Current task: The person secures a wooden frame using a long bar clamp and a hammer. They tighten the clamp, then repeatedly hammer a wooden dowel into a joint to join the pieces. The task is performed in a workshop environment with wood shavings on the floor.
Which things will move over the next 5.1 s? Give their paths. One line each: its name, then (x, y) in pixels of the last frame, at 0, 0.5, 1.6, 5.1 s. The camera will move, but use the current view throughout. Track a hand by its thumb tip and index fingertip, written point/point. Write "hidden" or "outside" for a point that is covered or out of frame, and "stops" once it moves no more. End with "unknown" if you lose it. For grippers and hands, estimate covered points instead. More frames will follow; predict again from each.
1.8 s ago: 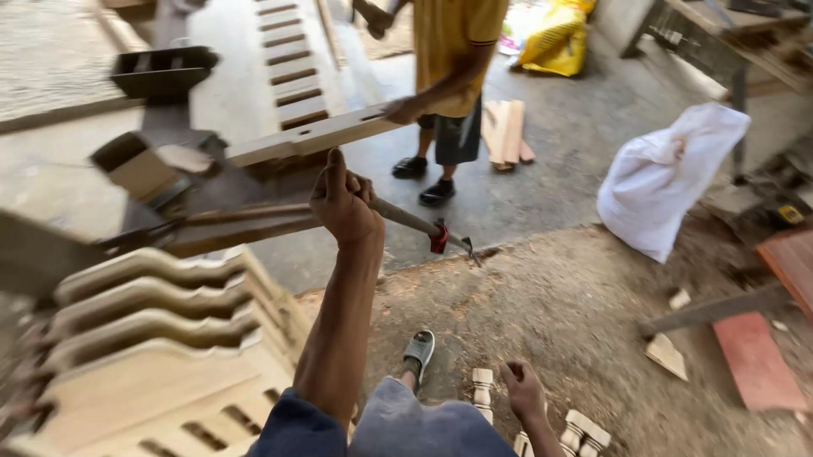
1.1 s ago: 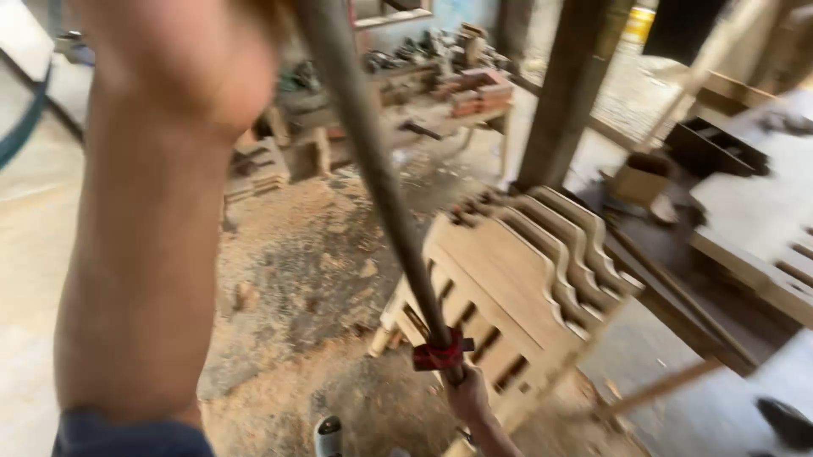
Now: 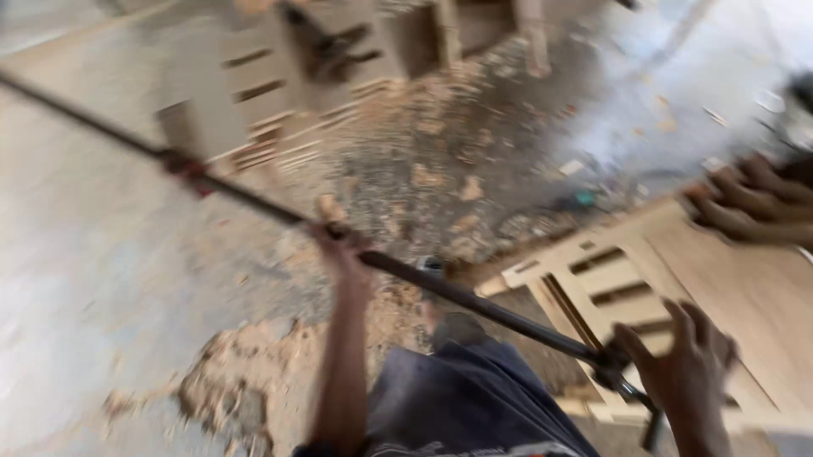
long bar clamp with red jaw: (343, 241) (366, 106) outside outside
left hand: (308, 224)/(337, 229) (262, 57)/(294, 70) outside outside
right hand: (620, 332)/(656, 304) (569, 187)/(576, 173) outside outside

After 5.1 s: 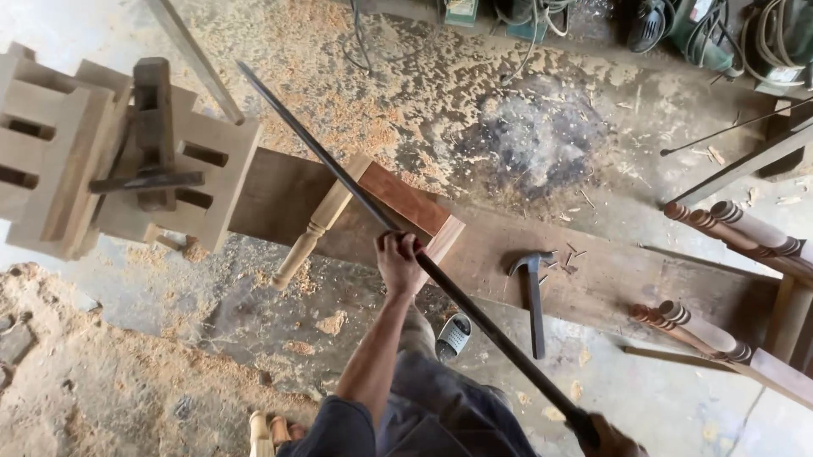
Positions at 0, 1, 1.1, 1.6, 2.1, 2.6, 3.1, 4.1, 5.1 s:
long bar clamp with red jaw: (413, 254) (357, 156) (355, 154) (355, 156) (360, 153) (364, 155) (364, 157) (369, 161) (333, 153)
left hand: (410, 231)/(405, 232) (329, 128)/(327, 132) (333, 130)/(329, 133) (338, 132)/(334, 131) (346, 135)/(336, 133) (362, 138)/(338, 131) (364, 142)/(338, 128) (362, 135)/(332, 125) (353, 128)/(337, 125)
right hand: (574, 418)/(585, 408) (468, 246)/(472, 231) (465, 245)/(469, 229) (457, 239)/(463, 226) (457, 236)/(462, 220) (464, 242)/(467, 224) (463, 241)/(465, 223) (461, 237)/(464, 218) (461, 239)/(467, 225)

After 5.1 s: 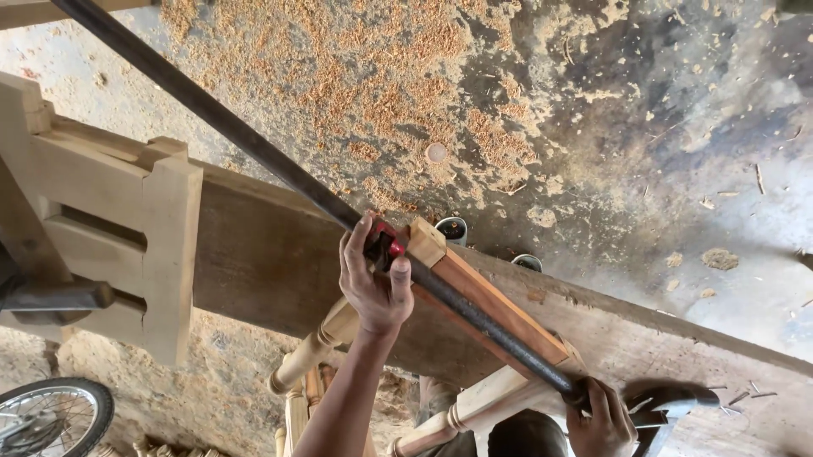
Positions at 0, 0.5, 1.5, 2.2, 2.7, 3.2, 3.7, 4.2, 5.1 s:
long bar clamp with red jaw: (356, 225) (370, 234) (473, 298) (460, 293) (470, 308) (480, 318) (478, 313) (473, 322) (472, 317)
left hand: (402, 260)/(364, 216) (396, 261)/(364, 213) (418, 252)/(386, 225) (404, 253)/(377, 221) (397, 253)/(383, 231) (402, 248)/(378, 228) (387, 229)/(375, 245) (398, 248)/(382, 245) (399, 241)/(379, 228)
right hand: (570, 388)/(587, 373) (570, 384)/(584, 368) (594, 405)/(610, 383) (590, 403)/(602, 383) (584, 406)/(601, 383) (577, 407)/(597, 388) (577, 405)/(594, 387) (571, 407)/(586, 387) (602, 437)/(628, 423)

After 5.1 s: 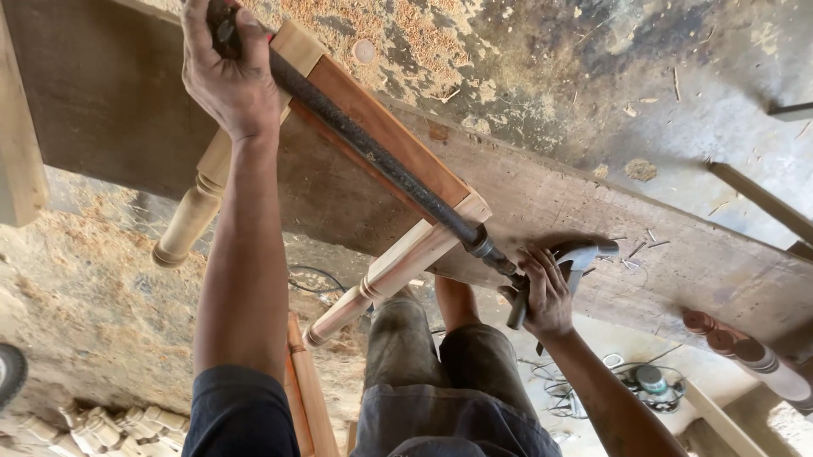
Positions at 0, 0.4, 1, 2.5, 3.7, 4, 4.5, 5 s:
long bar clamp with red jaw: (349, 129) (343, 127) (315, 100) (332, 198) (325, 206) (319, 195) (329, 200) (331, 203)
wooden frame with two turned legs: (384, 137) (384, 137) (388, 137) (394, 230) (388, 232) (394, 236) stops
left hand: (243, 8)/outside (241, 8)/outside (245, 15)/outside (295, 142)/(280, 128) (284, 150)/(265, 132) (294, 155)/(266, 132) (301, 166)/(259, 133) (299, 166)/(258, 132)
right hand: (502, 283)/(524, 260) (526, 275)/(525, 271) (515, 267)/(515, 274) (492, 336)/(490, 343) (486, 333)/(488, 338) (482, 336)/(480, 340) stops

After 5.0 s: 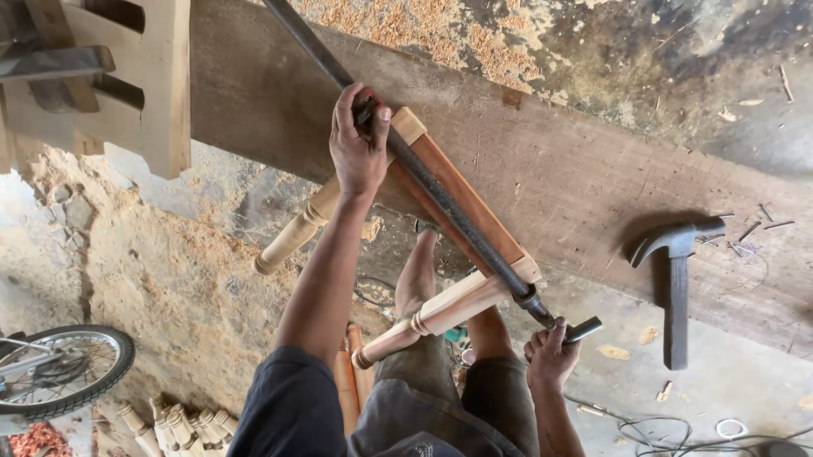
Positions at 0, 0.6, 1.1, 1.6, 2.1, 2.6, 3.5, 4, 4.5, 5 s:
long bar clamp with red jaw: (409, 159) (383, 135) (383, 133) (416, 158) (453, 183) (448, 182) (431, 155) (401, 145) (391, 131) (397, 129)
wooden frame with two turned legs: (464, 203) (453, 189) (461, 201) (470, 201) (489, 211) (494, 205) (476, 199) (472, 198) stops
left hand: (386, 110)/(356, 83) (503, 299)/(519, 243) (507, 304)/(527, 244) (512, 302)/(530, 243) (520, 306)/(534, 246) (523, 305)/(536, 245) (513, 299)/(525, 244) (511, 300)/(532, 248) (506, 303)/(522, 251) (511, 303)/(525, 250)
right hand: (562, 316)/(559, 330) (563, 320)/(559, 331) (569, 370)/(594, 337) (566, 355)/(600, 333) (573, 350)/(607, 325) (576, 351)/(571, 342) (566, 348)/(603, 326) (583, 339)/(568, 339) (563, 333)/(563, 322) (596, 336)/(607, 327)

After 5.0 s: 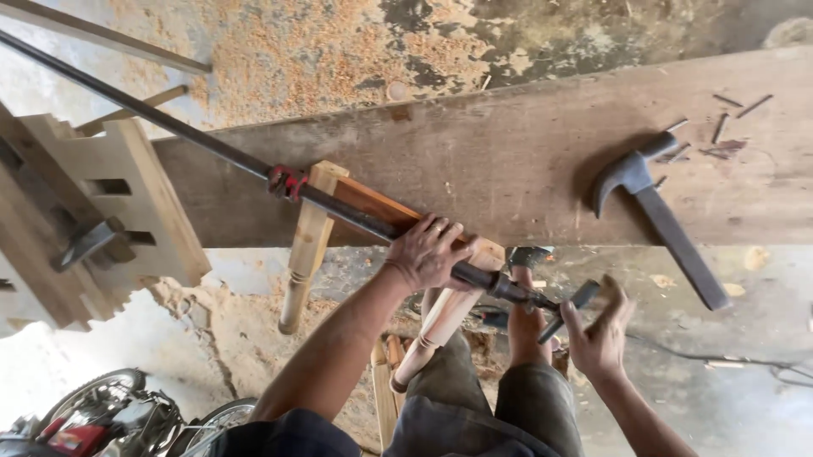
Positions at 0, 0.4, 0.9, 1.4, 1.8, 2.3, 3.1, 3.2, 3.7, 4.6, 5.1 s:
long bar clamp with red jaw: (302, 190) (317, 197) (318, 205) (306, 187) (328, 184) (311, 183) (293, 185) (293, 176) (306, 192) (311, 185) (299, 188)
claw hammer: (654, 207) (654, 207) (654, 207) (654, 207) (654, 207) (654, 207) (654, 207) (654, 207) (653, 221) (709, 322) (626, 345)
left hand: (474, 298)/(476, 241) (471, 297)/(472, 236) (473, 300)/(476, 238) (475, 290)/(471, 232) (462, 253)/(463, 231) (464, 276)/(464, 231) (467, 283)/(465, 231) (469, 286)/(467, 231) (477, 299)/(472, 229) (455, 262)/(476, 230) (451, 266)/(473, 236)
right hand: (568, 305)/(588, 289) (536, 311)/(546, 291) (557, 296)/(548, 316) (614, 285)/(571, 292) (598, 262)/(573, 288) (601, 250)/(591, 272) (571, 249)/(567, 266) (579, 246)/(577, 263) (639, 236)/(676, 211) (669, 341)/(666, 347) (629, 342)/(635, 360)

